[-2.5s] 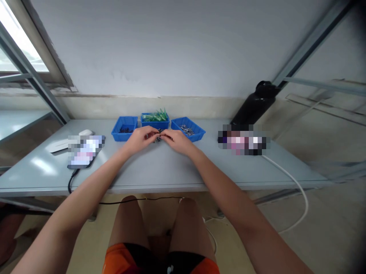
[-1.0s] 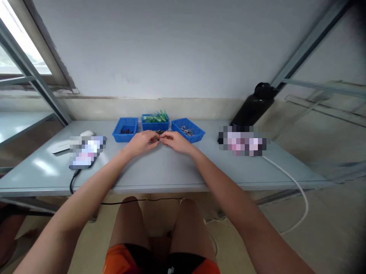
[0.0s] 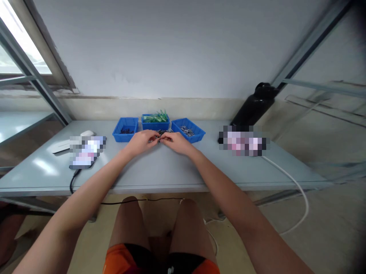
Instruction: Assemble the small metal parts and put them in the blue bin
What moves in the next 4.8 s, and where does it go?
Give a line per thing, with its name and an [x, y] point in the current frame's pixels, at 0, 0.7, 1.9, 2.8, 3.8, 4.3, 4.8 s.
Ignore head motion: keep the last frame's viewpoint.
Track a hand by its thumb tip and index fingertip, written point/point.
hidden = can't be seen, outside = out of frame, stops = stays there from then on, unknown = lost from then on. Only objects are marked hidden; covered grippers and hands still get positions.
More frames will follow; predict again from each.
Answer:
left hand: [157, 139]/[159, 138] [161, 142]/[162, 141] [155, 141]/[157, 141] [153, 145]/[155, 144] [154, 147]/[156, 148] [159, 144]/[162, 144] [157, 142]/[159, 142]

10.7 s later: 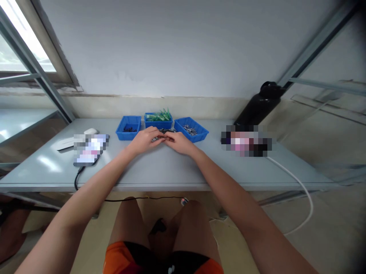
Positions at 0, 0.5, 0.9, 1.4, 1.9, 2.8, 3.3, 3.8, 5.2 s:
small dark metal part: [164, 137] [161, 139] [134, 118] hidden hidden hidden hidden hidden hidden
left hand: [163, 138]/[163, 138] [159, 142]/[159, 142] [134, 121]/[134, 123] [149, 139]/[150, 140] [145, 140]/[145, 142] [158, 135]/[159, 134] stops
right hand: [163, 141]/[163, 143] [163, 139]/[162, 141] [167, 138]/[166, 139] [168, 140]/[166, 141] [168, 141]/[166, 142] [166, 136]/[165, 139] stops

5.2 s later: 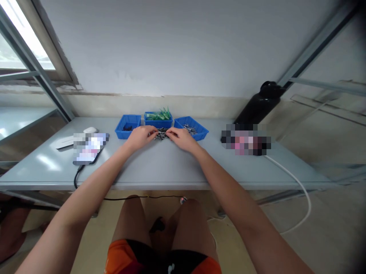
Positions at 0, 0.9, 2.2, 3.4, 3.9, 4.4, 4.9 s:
small silver metal pin: [162, 132] [160, 138] [161, 135] [162, 132] [183, 124] hidden hidden
left hand: [156, 133]/[157, 133] [160, 140]/[157, 142] [158, 140]/[160, 139] [156, 132]/[157, 132] [153, 142]/[154, 142] [150, 140]/[150, 141] [146, 140]/[147, 144]
right hand: [166, 134]/[166, 137] [161, 140]/[162, 142] [162, 137]/[162, 137] [165, 137]/[164, 137] [183, 124]/[181, 125] [176, 127]/[173, 122] [173, 131]/[170, 129]

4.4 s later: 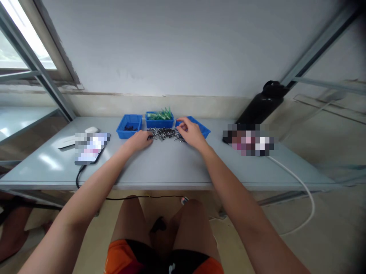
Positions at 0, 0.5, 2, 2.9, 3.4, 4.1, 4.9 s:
small silver metal pin: hidden [173, 128] [165, 137] stops
left hand: [151, 140]/[151, 140] [148, 139]/[149, 143] [157, 139]/[161, 139] [159, 138]/[161, 138] stops
right hand: [178, 127]/[175, 122] [174, 130]/[171, 129] [166, 140]/[165, 143] [166, 138]/[166, 142] [164, 140]/[163, 141] stops

